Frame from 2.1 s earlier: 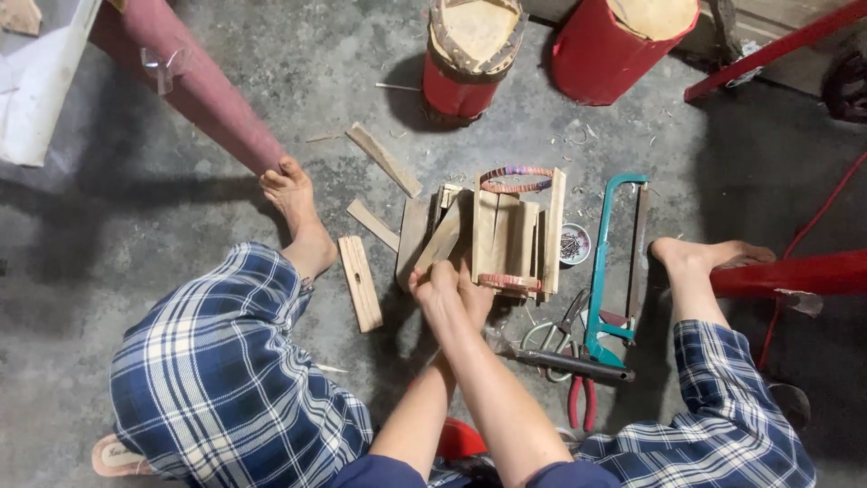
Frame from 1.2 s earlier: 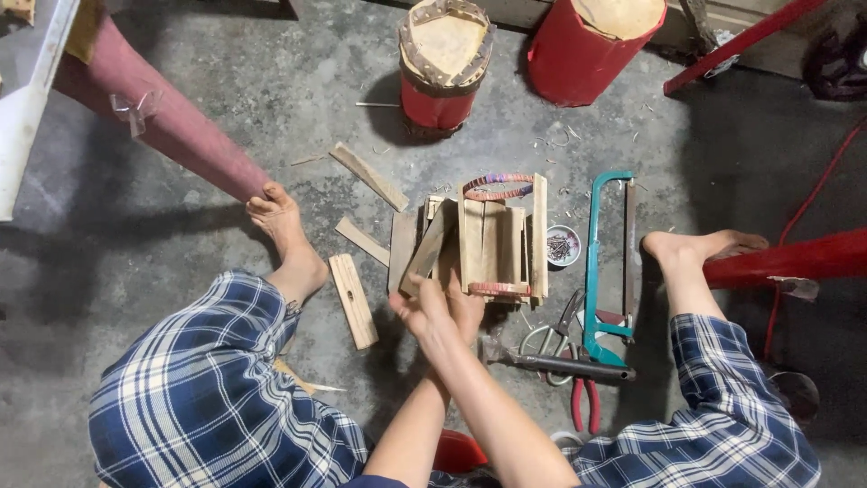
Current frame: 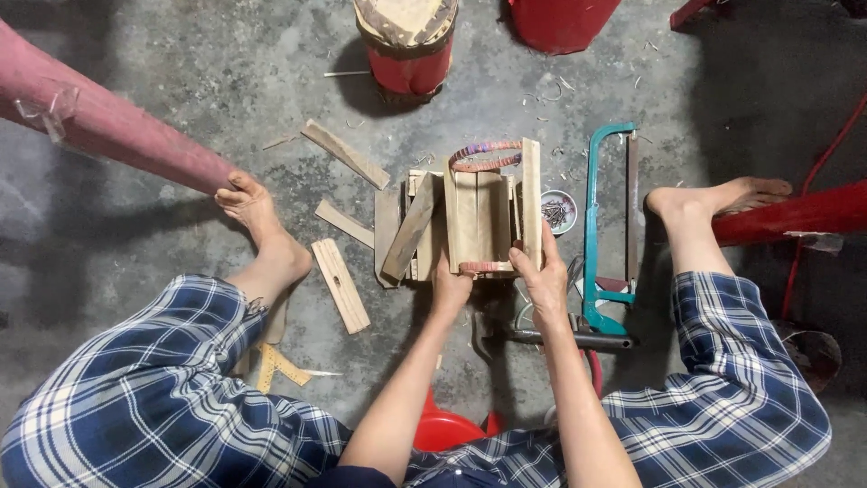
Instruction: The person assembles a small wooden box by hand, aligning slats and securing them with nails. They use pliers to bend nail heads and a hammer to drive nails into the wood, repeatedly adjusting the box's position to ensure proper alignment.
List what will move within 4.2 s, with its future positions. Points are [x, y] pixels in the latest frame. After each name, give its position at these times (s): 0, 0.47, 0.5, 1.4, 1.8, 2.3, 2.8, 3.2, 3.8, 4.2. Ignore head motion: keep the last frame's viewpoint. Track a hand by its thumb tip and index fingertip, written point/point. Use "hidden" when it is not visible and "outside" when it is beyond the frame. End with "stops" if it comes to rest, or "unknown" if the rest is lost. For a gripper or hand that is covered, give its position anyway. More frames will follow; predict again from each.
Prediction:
thin dark wooden slat: [412, 228] [415, 219] [414, 219] [432, 217] stops
left hand: [470, 266]/[457, 244] [413, 252]/[397, 237] [412, 250]/[398, 236] [438, 256]/[427, 233] [440, 253]/[428, 232] [444, 253]/[434, 230] [452, 269]/[441, 236] [466, 269]/[456, 260] [468, 273]/[450, 245] [467, 266]/[443, 249]
right hand: [511, 251]/[543, 220] [513, 251]/[545, 220] [513, 251]/[545, 220] [514, 250]/[547, 218] [523, 249]/[551, 217] [524, 249]/[551, 219] [512, 248]/[543, 215] [507, 248]/[542, 216] [519, 242]/[551, 211] [490, 248]/[530, 212]

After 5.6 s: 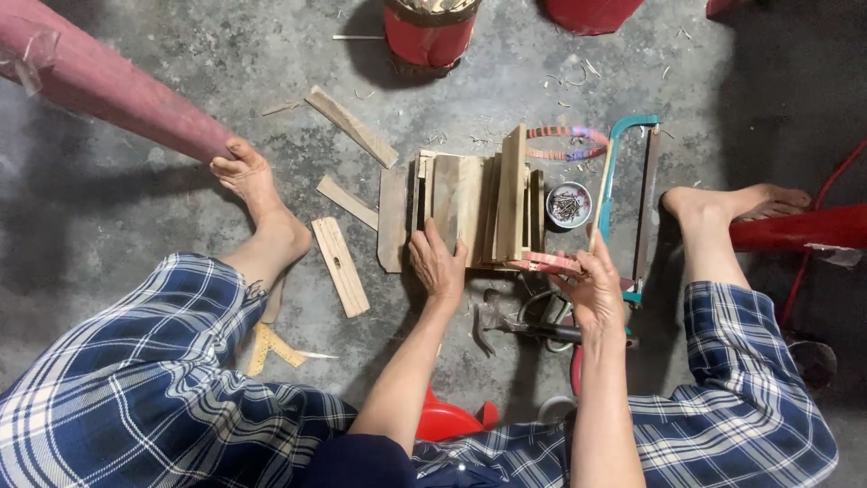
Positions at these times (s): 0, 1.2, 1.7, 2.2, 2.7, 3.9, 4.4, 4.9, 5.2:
wooden slat frame with two colorful hoops: [549, 199] [511, 190] [505, 190] [500, 195] [496, 198] [501, 196] [504, 196] stops
claw hammer with dark handle: [549, 331] [549, 331] [549, 331] [549, 331] [549, 331] [563, 345] [572, 324] [573, 309] [568, 311]
left hand: [462, 241]/[433, 218] [472, 268]/[467, 262] [482, 261]/[483, 268] [478, 260]/[481, 268] [480, 261]/[479, 268] [485, 259]/[488, 277] [487, 259]/[492, 278] [489, 261]/[486, 265] [493, 259]/[488, 261]
right hand: [578, 253]/[591, 225] [521, 237]/[563, 209] [515, 238]/[559, 209] [556, 235]/[564, 219] [557, 236]/[536, 238] [517, 338]/[516, 321] [528, 314]/[532, 305] [526, 296]/[539, 294] [523, 293]/[539, 295]

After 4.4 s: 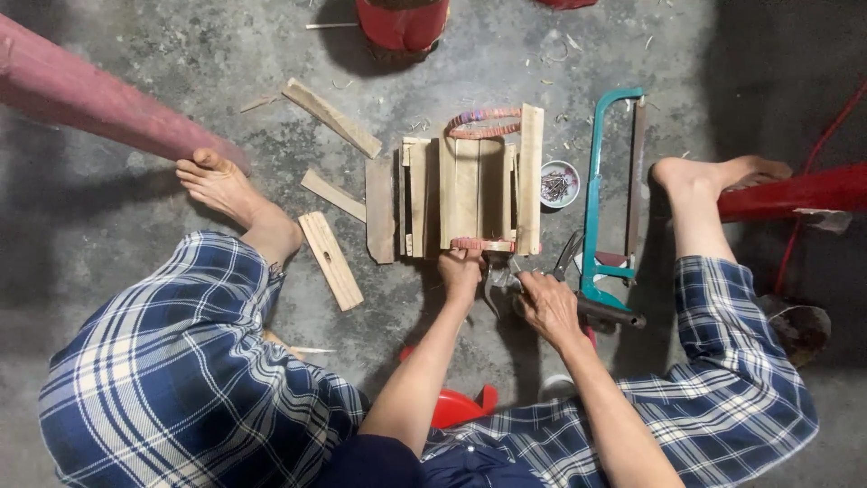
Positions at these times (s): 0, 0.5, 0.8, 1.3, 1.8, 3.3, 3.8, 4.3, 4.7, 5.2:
wooden slat frame with two colorful hoops: [490, 182] [491, 183] [495, 183] [496, 181] [494, 181] [488, 181] [478, 189] [472, 191] [485, 196] [483, 196]
claw hammer with dark handle: [565, 301] [565, 287] [560, 290] [569, 295] [579, 292] [586, 300] [575, 302] [565, 322] stops
left hand: [478, 245]/[484, 263] [480, 247]/[477, 251] [484, 245]/[479, 247] [484, 244]/[478, 243] [486, 247]/[478, 248] [499, 245]/[493, 238] [474, 238]/[494, 223] [503, 254]/[500, 252] [508, 251]/[507, 248] [497, 257]/[494, 240]
right hand: [522, 295]/[524, 287] [519, 278]/[531, 275] [516, 276]/[531, 277] [526, 289]/[532, 280] [530, 291]/[528, 283] [540, 294]/[533, 285] [530, 303]/[529, 295] [509, 290]/[524, 263] [519, 253]/[513, 249] [516, 248]/[514, 241]

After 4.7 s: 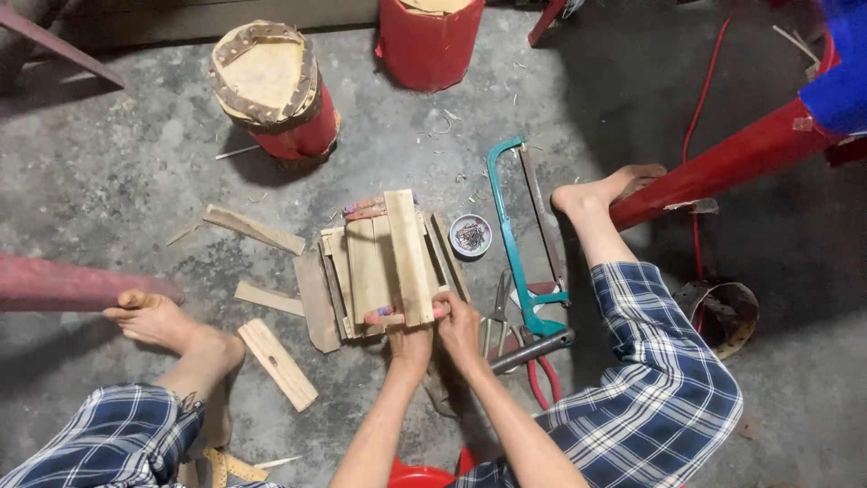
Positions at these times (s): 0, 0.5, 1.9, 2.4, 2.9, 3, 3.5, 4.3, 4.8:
right hand: [439, 305]/[433, 302] [434, 301]/[430, 295] [430, 305]/[428, 296] [433, 301]/[433, 293] [432, 298]/[434, 292] [431, 297]/[431, 291] [436, 296]/[432, 292] [435, 304]/[435, 292] [492, 369]/[475, 352]

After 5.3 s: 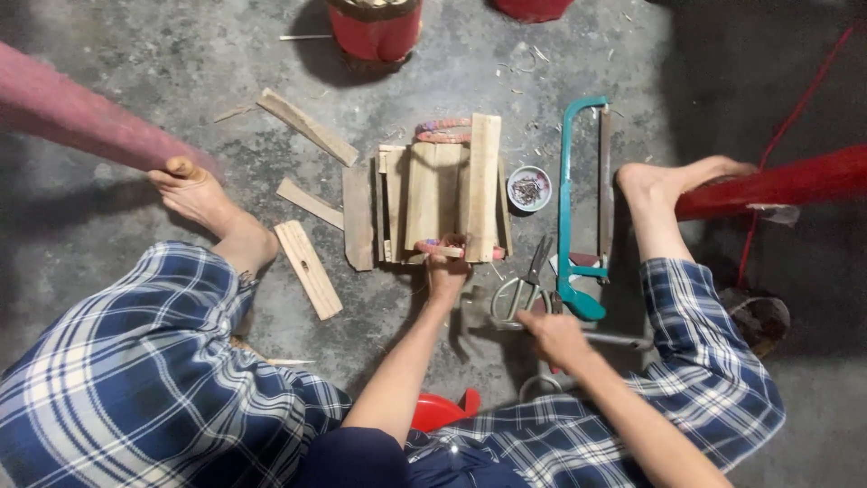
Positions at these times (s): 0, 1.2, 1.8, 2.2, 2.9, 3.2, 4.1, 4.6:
wooden slat frame with two colorful hoops: [455, 190] [456, 192] [470, 197] [461, 196] [455, 192] [462, 184] [470, 184] [472, 182]
claw hammer with dark handle: [561, 335] [483, 356] stops
red-handled pliers: [555, 359] [574, 304] [519, 252] [514, 237] [516, 287] [496, 298] [493, 277] [503, 267]
left hand: [467, 249]/[469, 243] [467, 255]/[466, 252] [468, 251]/[469, 254] [470, 258]/[466, 256] [470, 245]/[467, 247] [476, 246]/[466, 245] [453, 238]/[444, 247] [448, 251]/[452, 253]
right hand: [540, 337]/[520, 316] [562, 307]/[568, 307] [497, 255]/[510, 248] [490, 247]/[503, 238] [505, 315]/[517, 289] [492, 321]/[504, 303] [488, 296]/[497, 280] [494, 284]/[508, 266]

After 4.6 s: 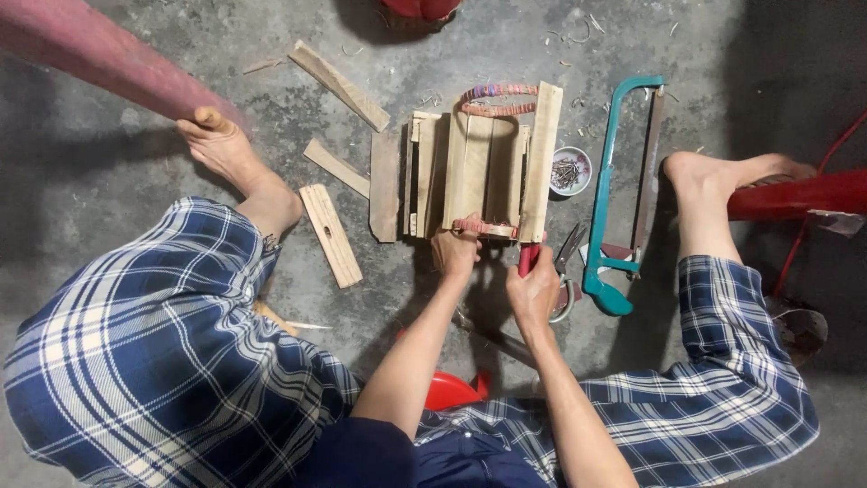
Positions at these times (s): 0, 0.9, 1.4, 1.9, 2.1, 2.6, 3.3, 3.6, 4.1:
wooden slat frame with two colorful hoops: [501, 163] [505, 162] [505, 160] [514, 158] [519, 157] [506, 155] [500, 154] [499, 158] [493, 159]
red-handled pliers: [527, 253] [504, 260] [520, 271] [524, 282] [540, 298] stops
left hand: [470, 232]/[473, 235] [474, 225]/[475, 231] [473, 229]/[476, 231] [477, 215]/[466, 213] [481, 212]/[470, 214] [480, 210]/[471, 212] [474, 213]/[475, 217] [475, 214]/[469, 223] [500, 225]/[492, 220]
right hand: [514, 270]/[530, 253] [498, 273]/[513, 264] [511, 284]/[522, 275] [506, 283]/[520, 272] [509, 253]/[514, 244] [494, 257]/[499, 239] [517, 251]/[528, 235] [519, 233]/[527, 225] [527, 232]/[523, 226]

